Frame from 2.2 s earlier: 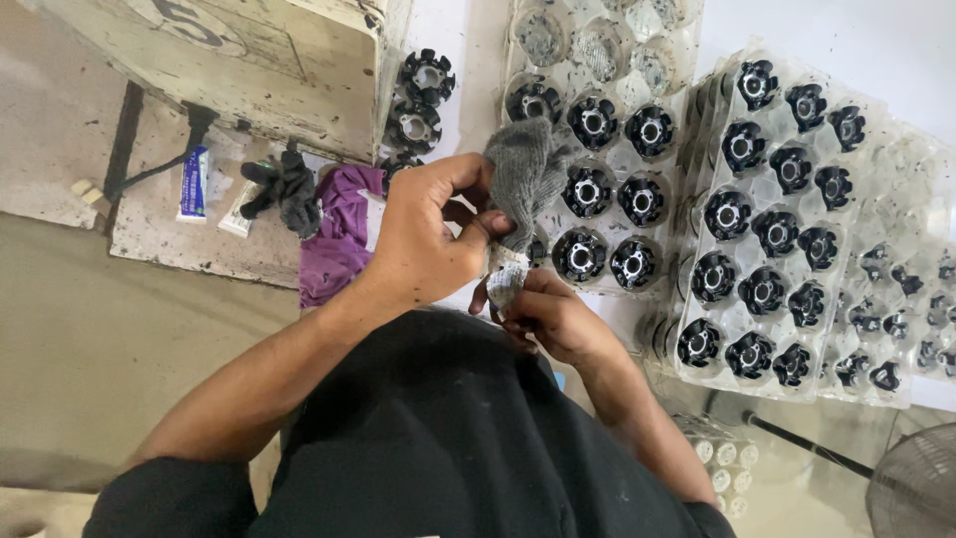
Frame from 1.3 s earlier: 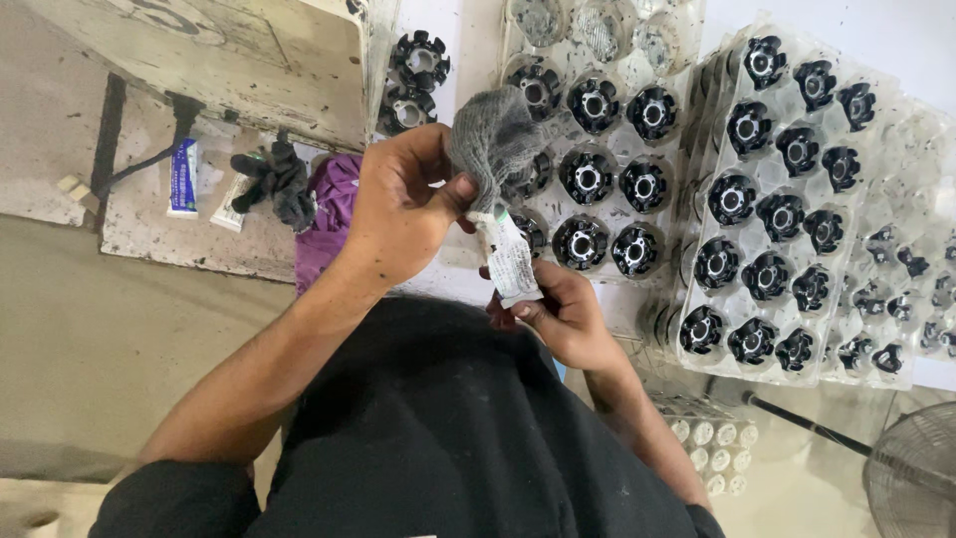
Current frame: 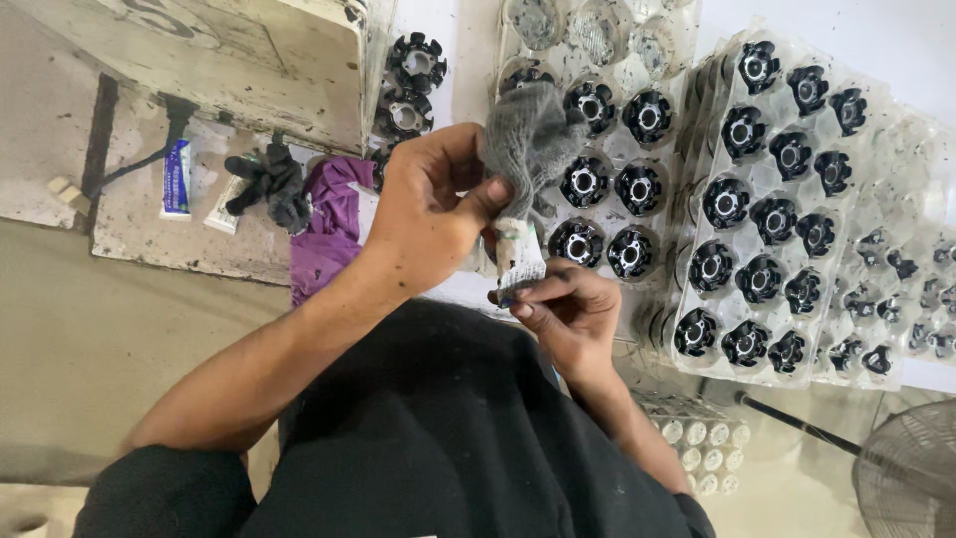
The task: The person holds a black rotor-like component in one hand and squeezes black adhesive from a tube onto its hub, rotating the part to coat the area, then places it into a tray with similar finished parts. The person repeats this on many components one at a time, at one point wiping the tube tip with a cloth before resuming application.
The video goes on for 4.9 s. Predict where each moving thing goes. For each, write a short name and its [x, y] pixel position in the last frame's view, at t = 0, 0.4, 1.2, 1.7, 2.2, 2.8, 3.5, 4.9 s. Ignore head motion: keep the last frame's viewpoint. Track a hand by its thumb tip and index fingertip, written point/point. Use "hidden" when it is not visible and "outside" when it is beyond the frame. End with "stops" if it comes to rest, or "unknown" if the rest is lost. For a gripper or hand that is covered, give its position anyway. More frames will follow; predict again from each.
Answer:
white adhesive tube: [518, 254] [516, 270] [521, 271] [522, 283] [522, 287] [516, 269] [500, 251] [526, 290]
grey knit glove rag: [530, 146] [531, 163] [535, 162] [540, 176] [526, 194] [484, 163] [437, 195] [260, 185]
left hand: [514, 186]/[508, 186] [508, 206]/[506, 200] [514, 205]/[512, 205] [516, 234]/[506, 219] [491, 219]/[502, 212] [475, 227]/[474, 190] [436, 238]/[442, 223] [193, 169]/[200, 187]
right hand: [513, 303]/[523, 299] [513, 303]/[543, 311] [508, 323]/[519, 311] [532, 314]/[543, 304] [516, 334]/[535, 315] [540, 307]/[541, 242] [514, 264]/[519, 255] [529, 302]/[531, 285]

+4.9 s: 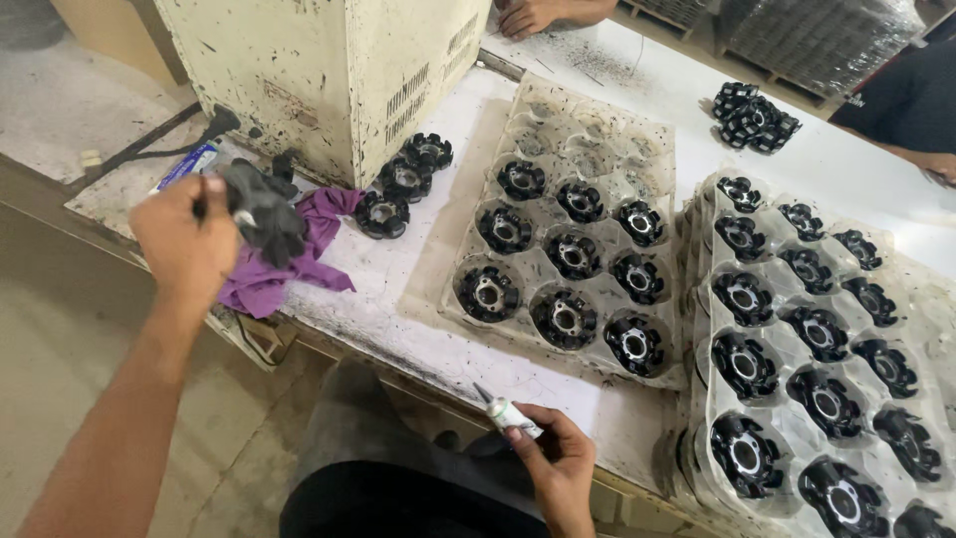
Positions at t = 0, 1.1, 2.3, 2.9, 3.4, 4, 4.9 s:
white adhesive tube: [509, 417] [539, 418] [513, 435] [509, 432] [520, 413] [518, 454] [497, 478]
black rotor-like ring: [381, 214] [395, 241] [536, 122] [538, 144] stops
black rotor-like ring: [403, 179] [403, 179] [403, 179] [403, 179] [425, 199] [468, 140] [551, 110]
left hand: [215, 185]/[212, 208] [401, 270]/[355, 229] [539, 150]/[507, 100] [443, 172]/[417, 116] [428, 220]/[391, 171] [465, 168]/[440, 125] [483, 123]/[474, 83]
right hand: [512, 433]/[517, 412] [536, 434]/[551, 417] [510, 450]/[528, 436] [508, 449]/[526, 432] [519, 427]/[536, 414] [513, 475]/[523, 458] [504, 491]/[515, 473]

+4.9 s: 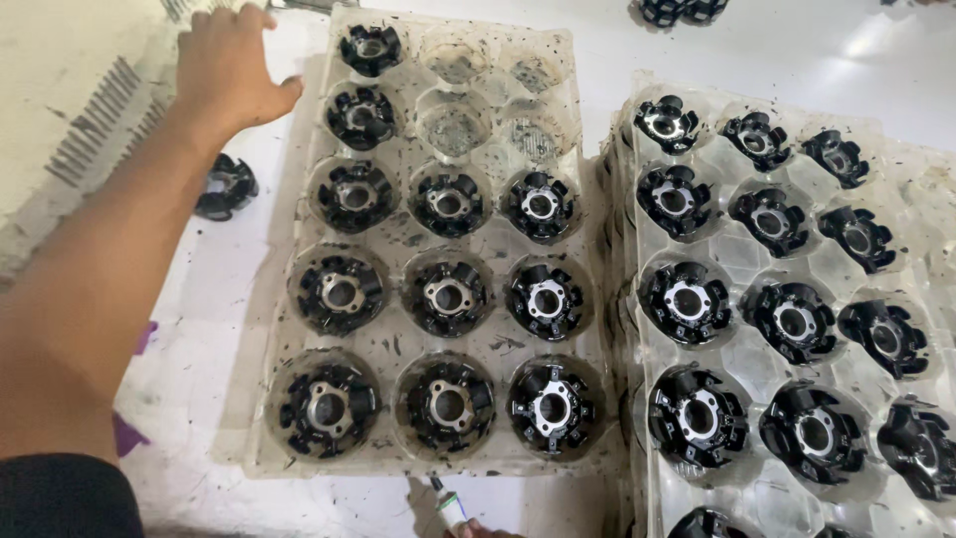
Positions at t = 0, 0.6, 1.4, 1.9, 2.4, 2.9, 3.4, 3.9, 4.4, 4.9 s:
white adhesive tube: [453, 511] [453, 479] [450, 496] [450, 519] outside outside outside outside outside [646, 470]
black rotor-like ring: [223, 185] [241, 203] [457, 117] stops
left hand: [302, 86]/[265, 29] [240, 239]/[245, 177] [460, 143]/[434, 64] [575, 381]/[597, 302] [552, 445]/[551, 435] [528, 443]/[519, 437] [478, 451]/[485, 431] [381, 488]/[374, 472] [454, 474]/[452, 447] [590, 442]/[585, 422]
right hand: [465, 519]/[469, 504] [458, 502]/[468, 489] [452, 526]/[463, 511] [468, 527]/[476, 522] outside outside outside outside outside/[523, 516] [679, 479]/[671, 451]

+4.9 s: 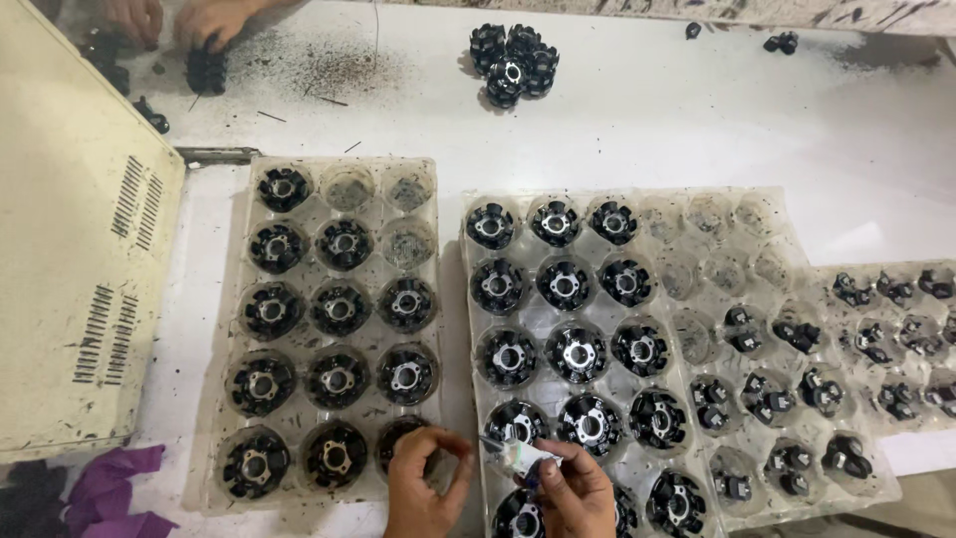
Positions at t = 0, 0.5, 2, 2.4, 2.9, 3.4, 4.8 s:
white adhesive tube: [526, 459] [534, 463] [942, 497] [943, 439] [945, 421] [941, 417] outside
left hand: [466, 459]/[459, 447] [457, 464]/[452, 451] [738, 492]/[745, 474] [763, 492]/[755, 466] [715, 320]/[724, 309] [701, 325]/[700, 313] outside
right hand: [546, 461]/[543, 442] [548, 469]/[550, 442] outside outside outside outside/[954, 405] outside

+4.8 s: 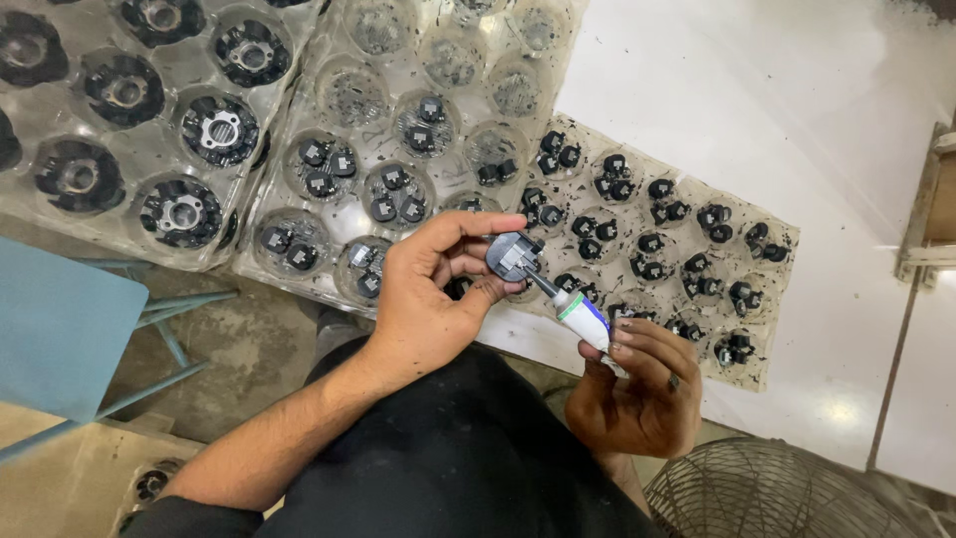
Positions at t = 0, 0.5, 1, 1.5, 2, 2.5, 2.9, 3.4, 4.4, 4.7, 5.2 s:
white adhesive tube: [583, 318] [579, 324] [580, 323] [591, 314] [590, 316] [656, 311] [658, 335] [670, 314] [533, 267] [487, 279] [452, 301]
small black bobbin component: [511, 257] [519, 264] [518, 255] [539, 274] [538, 271] [484, 148] [493, 140] stops
small black bobbin component: [488, 175] [488, 175] [488, 175] [488, 175] [488, 175] [488, 175] [488, 175] [496, 169] [411, 195] [324, 167] [239, 185]
left hand: [509, 281]/[517, 224] [517, 288]/[520, 228] [521, 288]/[521, 225] [526, 296]/[547, 259] [516, 289]/[544, 264] [478, 170]/[472, 130] [471, 144]/[480, 134] [483, 188]/[487, 170] [458, 245]/[441, 182] [419, 229]/[420, 173] [390, 253]/[396, 193]
right hand: [590, 328]/[621, 343] [594, 330]/[615, 352] [598, 331]/[617, 352] [604, 325]/[631, 344] [607, 324]/[630, 339] [666, 328]/[700, 341] [670, 355]/[689, 364] [683, 332]/[711, 337] [540, 285]/[572, 283] [492, 295]/[520, 306] [459, 312]/[479, 330]

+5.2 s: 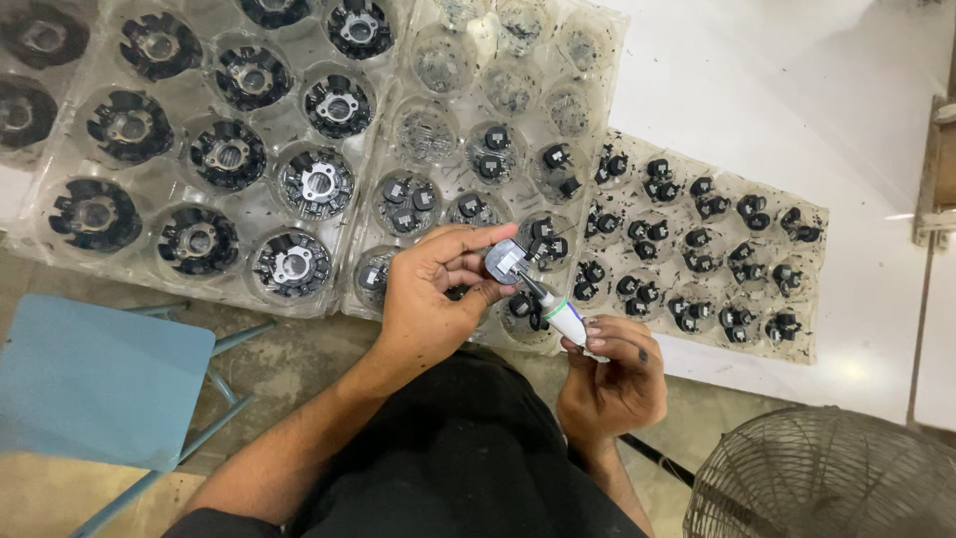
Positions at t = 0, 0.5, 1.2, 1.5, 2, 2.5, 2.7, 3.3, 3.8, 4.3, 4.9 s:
white adhesive tube: [566, 320] [561, 323] [557, 312] [573, 316] [568, 318] [607, 317] [664, 322] [684, 327] [677, 328] [642, 314] [627, 308]
small black bobbin component: [505, 262] [501, 262] [506, 260] [523, 277] [517, 280] [523, 248] [511, 199] [529, 192] [538, 190] [550, 187] [550, 187]
small black bobbin component: [569, 187] [569, 187] [569, 187] [569, 187] [569, 187] [569, 187] [569, 187] [569, 187] [565, 206] [560, 227] [578, 248]
left hand: [505, 282]/[512, 228] [504, 290]/[512, 233] [507, 286]/[515, 242] [509, 297]/[525, 265] [502, 289]/[526, 267] [514, 271]/[516, 235] [517, 213]/[508, 180] [530, 212]/[508, 192] [556, 201]/[573, 190] [565, 245]/[557, 215] [559, 276]/[579, 225]
right hand: [572, 329]/[600, 344] [581, 333]/[592, 346] [572, 324]/[595, 333] [583, 326]/[612, 340] [579, 328]/[602, 340] [614, 331]/[646, 338] [668, 338]/[702, 347] [689, 340]/[718, 345] [684, 344]/[709, 345] [644, 330]/[675, 331] [630, 317]/[659, 327]

